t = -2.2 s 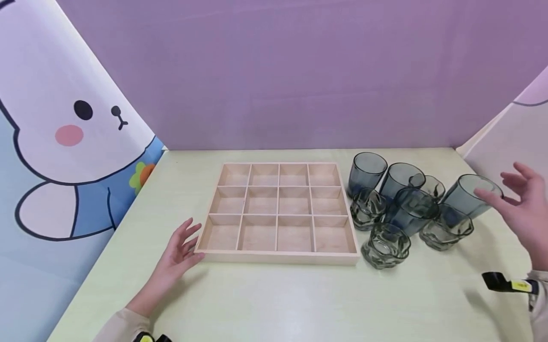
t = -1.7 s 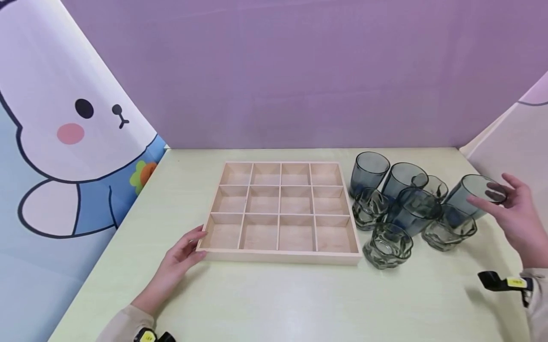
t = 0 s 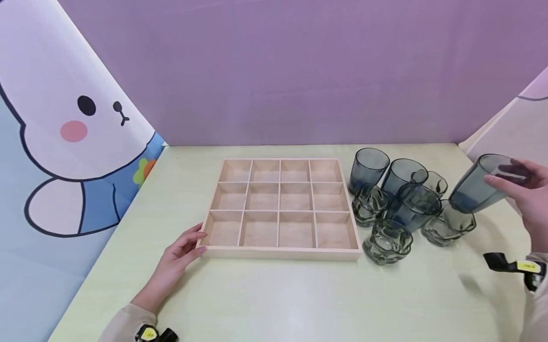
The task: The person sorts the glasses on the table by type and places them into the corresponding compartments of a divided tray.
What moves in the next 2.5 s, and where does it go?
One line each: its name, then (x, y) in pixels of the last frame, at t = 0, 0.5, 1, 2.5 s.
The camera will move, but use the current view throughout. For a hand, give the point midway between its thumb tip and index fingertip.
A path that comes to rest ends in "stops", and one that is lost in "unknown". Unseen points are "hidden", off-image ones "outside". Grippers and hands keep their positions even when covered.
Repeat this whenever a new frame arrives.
tall blue-gray glass: (484, 184) (487, 165) (469, 141) (374, 112)
right hand: (496, 170) (504, 148) (478, 123) (373, 91)

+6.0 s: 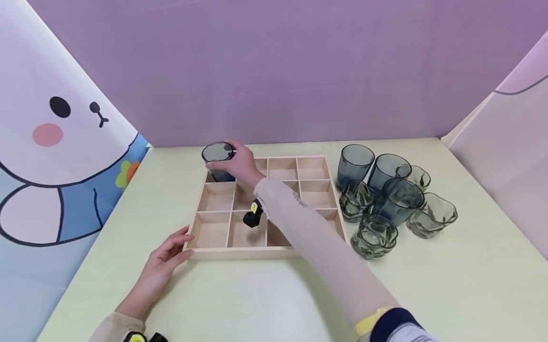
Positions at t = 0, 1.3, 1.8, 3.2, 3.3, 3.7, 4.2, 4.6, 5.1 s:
right hand: (212, 154) (222, 145) (232, 143) (287, 169) (290, 174) (309, 183) (343, 173) (377, 171) (402, 175)

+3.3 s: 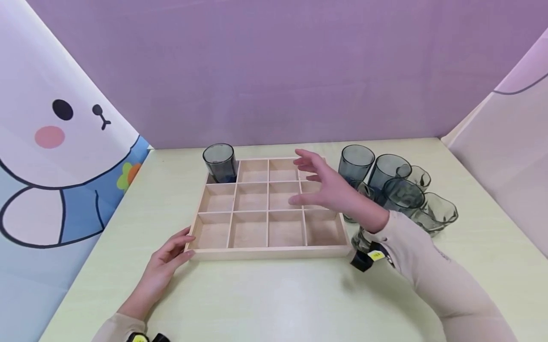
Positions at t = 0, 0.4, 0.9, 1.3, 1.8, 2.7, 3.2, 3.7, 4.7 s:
right hand: (291, 174) (310, 184) (344, 173) (377, 171) (402, 175) (401, 190) (398, 193) (397, 193) (412, 186)

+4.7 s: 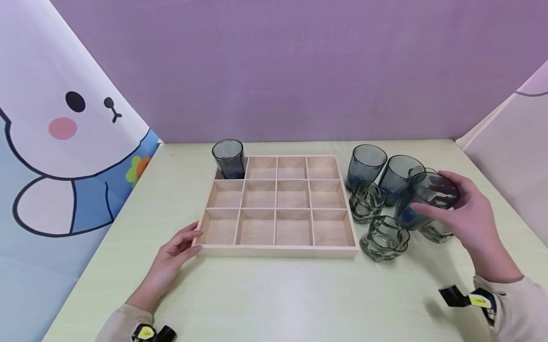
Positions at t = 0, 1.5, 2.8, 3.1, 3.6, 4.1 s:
tall blue-gray glass: (426, 200) (415, 184) (354, 179) (343, 177) (323, 174) (306, 174)
right hand: (426, 189) (414, 173) (352, 166) (339, 164) (319, 162) (301, 162)

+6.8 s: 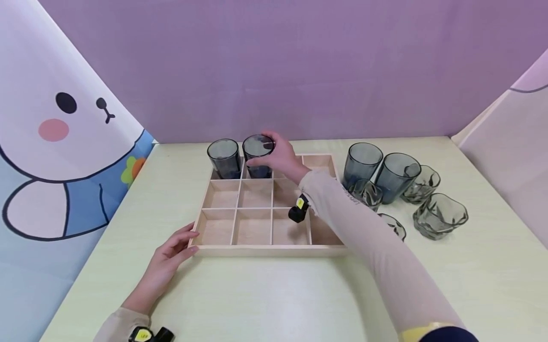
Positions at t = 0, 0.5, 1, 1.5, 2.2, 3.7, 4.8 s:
right hand: (252, 147) (252, 150) (252, 149) (262, 147) (278, 148) (338, 164) (385, 155)

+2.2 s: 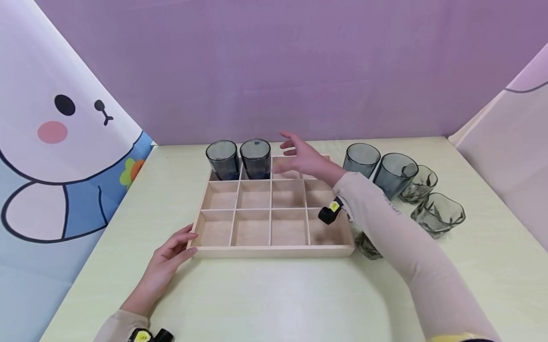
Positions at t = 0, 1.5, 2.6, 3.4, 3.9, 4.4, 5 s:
right hand: (276, 149) (335, 165) (383, 155) (398, 150) (397, 157) (391, 163) (390, 162)

